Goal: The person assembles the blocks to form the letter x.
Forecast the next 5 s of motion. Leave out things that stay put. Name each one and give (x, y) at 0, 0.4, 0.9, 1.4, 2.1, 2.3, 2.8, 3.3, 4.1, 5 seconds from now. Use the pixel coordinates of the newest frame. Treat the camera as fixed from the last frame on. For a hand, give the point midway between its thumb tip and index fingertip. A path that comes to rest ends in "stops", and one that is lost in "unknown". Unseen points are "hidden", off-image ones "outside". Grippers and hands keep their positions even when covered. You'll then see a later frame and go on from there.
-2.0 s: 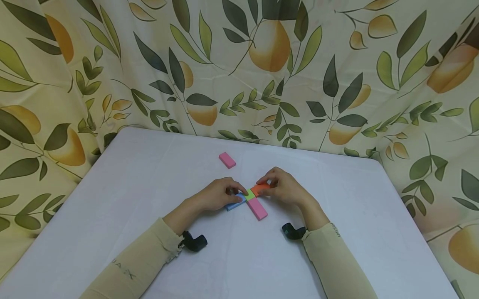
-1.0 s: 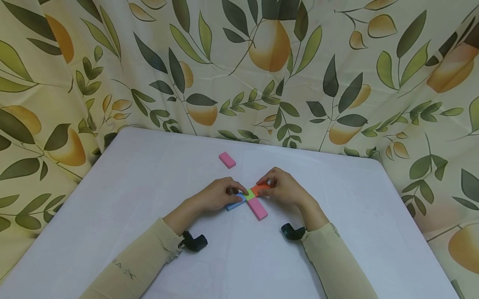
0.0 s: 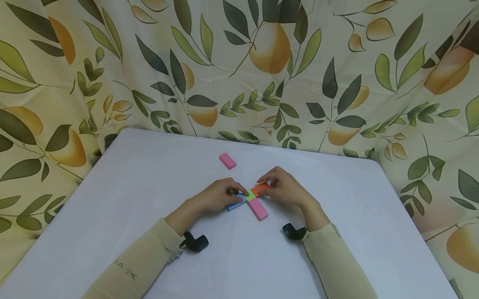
left hand: (253, 197) (253, 197) (253, 197) (254, 197) (255, 198) (255, 198) (255, 198) (254, 198) (254, 197) (250, 187)
right hand: (268, 188) (269, 186) (269, 187) (269, 191) (266, 198) (265, 200) stops

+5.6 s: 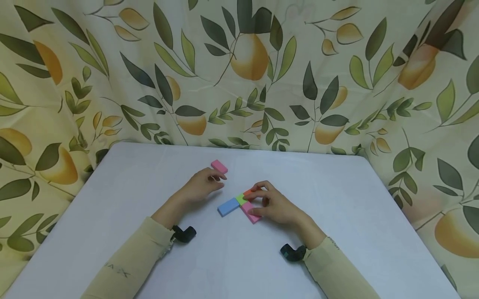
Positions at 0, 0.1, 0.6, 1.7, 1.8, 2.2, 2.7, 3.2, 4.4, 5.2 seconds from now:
left hand: (233, 182) (231, 180) (228, 173) (230, 166) stops

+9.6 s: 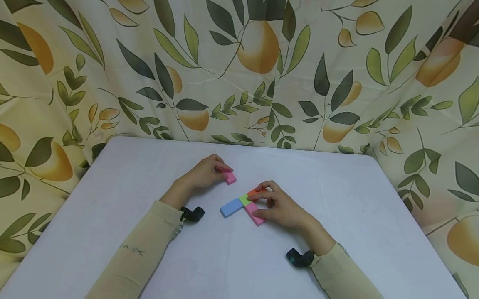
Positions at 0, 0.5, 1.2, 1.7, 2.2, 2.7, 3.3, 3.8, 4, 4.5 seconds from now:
pink block: (228, 176) (229, 177) (230, 178) (231, 179) (232, 180) (231, 181) (232, 181) stops

